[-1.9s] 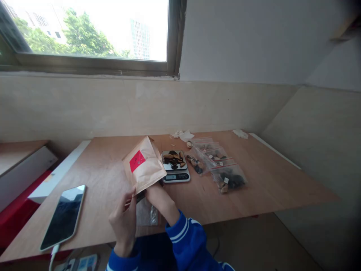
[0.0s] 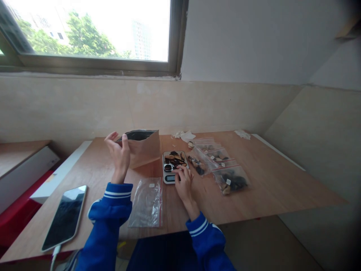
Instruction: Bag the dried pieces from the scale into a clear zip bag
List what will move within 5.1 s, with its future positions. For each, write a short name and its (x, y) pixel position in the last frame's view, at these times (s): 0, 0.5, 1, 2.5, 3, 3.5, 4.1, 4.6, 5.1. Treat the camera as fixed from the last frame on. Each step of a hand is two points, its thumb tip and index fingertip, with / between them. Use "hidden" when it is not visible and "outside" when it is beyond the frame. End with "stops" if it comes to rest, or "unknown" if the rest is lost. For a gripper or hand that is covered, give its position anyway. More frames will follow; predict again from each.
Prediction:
clear zip bag: (146, 202) (146, 202) (146, 202) (152, 177) (154, 172) (156, 172) (156, 173) (157, 173) (154, 173)
left hand: (125, 136)/(116, 132) (129, 148)/(119, 145) (131, 161)/(124, 156) (146, 168)/(146, 179) (149, 164)/(150, 172) (151, 164)/(153, 173) (151, 164)/(154, 172) (153, 164)/(155, 171) (151, 167)/(153, 175)
right hand: (178, 174)/(172, 172) (183, 176)/(176, 176) (186, 175)/(180, 176) (177, 169)/(174, 171) (175, 168)/(175, 161) (177, 166)/(175, 161) (182, 159)/(180, 157) (165, 154)/(162, 154) (157, 163)/(158, 165)

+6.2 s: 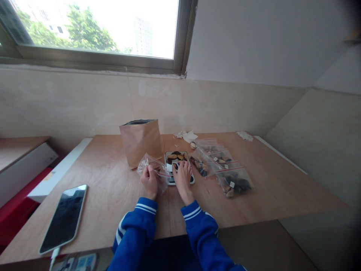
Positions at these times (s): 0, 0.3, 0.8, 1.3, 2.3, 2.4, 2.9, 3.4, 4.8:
bunch of dried brown slices: (177, 157) (177, 157) (177, 157) (177, 157) (176, 155) (176, 155) (175, 149) (154, 166) (157, 176)
right hand: (175, 165)/(178, 164) (184, 164)/(179, 163) (171, 157)/(169, 158) (168, 164)/(168, 172) (168, 157)/(170, 155) (169, 156)/(171, 154) (169, 145)/(170, 149) (154, 159)/(154, 159) (176, 160)/(178, 162)

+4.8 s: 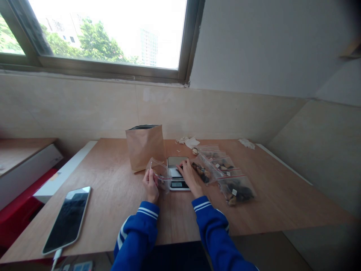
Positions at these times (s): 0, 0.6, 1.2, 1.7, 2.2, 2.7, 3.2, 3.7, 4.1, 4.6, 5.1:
clear zip bag: (160, 175) (160, 177) (160, 178) (161, 175) (171, 183) (180, 190) stops
bunch of dried brown slices: (160, 180) (160, 180) (160, 180) (160, 176) (172, 187) (181, 193) (181, 194) stops
left hand: (152, 169)/(154, 179) (153, 170)/(155, 179) (152, 170)/(153, 179) (150, 169)/(151, 179) (153, 174)/(154, 173) (168, 174)/(169, 179) (168, 175)/(169, 177) (164, 177)/(165, 180) (167, 180)/(165, 181) (165, 180)/(163, 182) (168, 181)/(167, 183)
right hand: (178, 166)/(180, 167) (157, 153)/(157, 158) (150, 144)/(151, 154) (161, 176)/(166, 163) (176, 178)/(171, 176) (191, 180)/(190, 177) (195, 181)/(193, 181) (199, 181)/(195, 178) (200, 182)/(195, 179) (199, 182)/(195, 182) (197, 183)/(195, 182)

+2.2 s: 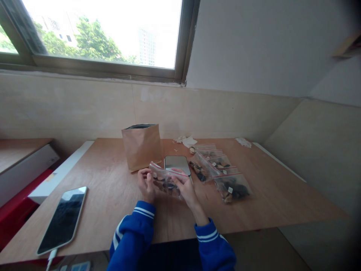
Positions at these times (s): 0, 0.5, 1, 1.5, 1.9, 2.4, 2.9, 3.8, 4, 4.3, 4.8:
clear zip bag: (168, 181) (176, 188) (177, 188) (176, 189) (177, 190) (177, 190) (177, 190) (174, 191) stops
bunch of dried brown slices: (168, 185) (176, 191) (177, 192) (177, 192) (178, 194) (177, 194) (177, 194) (175, 195) stops
left hand: (149, 173)/(151, 172) (164, 173)/(165, 178) (165, 174)/(166, 176) (160, 176)/(162, 179) (163, 179)/(162, 180) (161, 179)/(160, 181) (165, 179)/(164, 182) (161, 178)/(159, 179) (161, 179)/(160, 180) stops
right hand: (172, 176)/(168, 175) (187, 178)/(187, 176) (192, 179)/(190, 180) (196, 180)/(191, 177) (196, 180)/(192, 178) (195, 181)/(191, 180) (193, 181)/(192, 181) (190, 182)/(189, 181) (190, 182)/(189, 181) stops

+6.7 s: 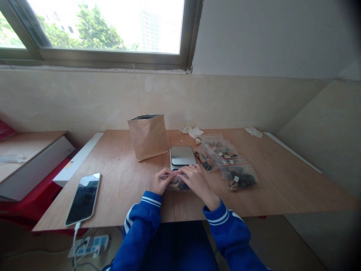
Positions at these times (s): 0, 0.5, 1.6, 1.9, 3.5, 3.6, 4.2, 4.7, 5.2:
clear zip bag: (178, 181) (177, 181) (179, 182) (181, 182) (216, 164) (216, 164) (214, 163) (216, 164) (216, 166)
bunch of dried brown slices: (178, 184) (177, 184) (179, 185) (181, 186) (214, 167) (215, 166) (213, 166) (214, 167) (215, 169)
left hand: (176, 174)/(176, 175) (173, 172)/(171, 173) (167, 169)/(170, 172) (168, 169)/(170, 175) (147, 156)/(141, 149) (147, 157)/(142, 150) (144, 160)/(138, 154) (141, 167)/(136, 161) (140, 171)/(138, 166)
right hand: (178, 174)/(177, 175) (179, 171)/(178, 175) (185, 173)/(181, 177) (189, 173)/(184, 177) (226, 170)/(224, 168) stops

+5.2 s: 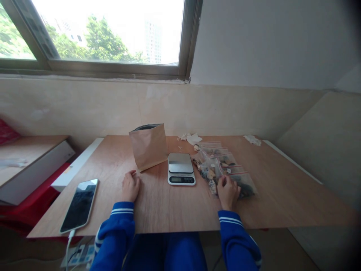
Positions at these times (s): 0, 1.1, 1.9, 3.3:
clear zip bag: (213, 174) (208, 173) (161, 175) (168, 179)
bunch of dried brown slices: (212, 177) (208, 177) (164, 183) (167, 180)
left hand: (137, 177)/(135, 172) (133, 177)/(136, 176) (158, 172)/(162, 178) (150, 176)/(160, 174)
right hand: (222, 178)/(221, 177) (217, 174)/(217, 175) (167, 174)/(163, 172) (184, 175)/(179, 173)

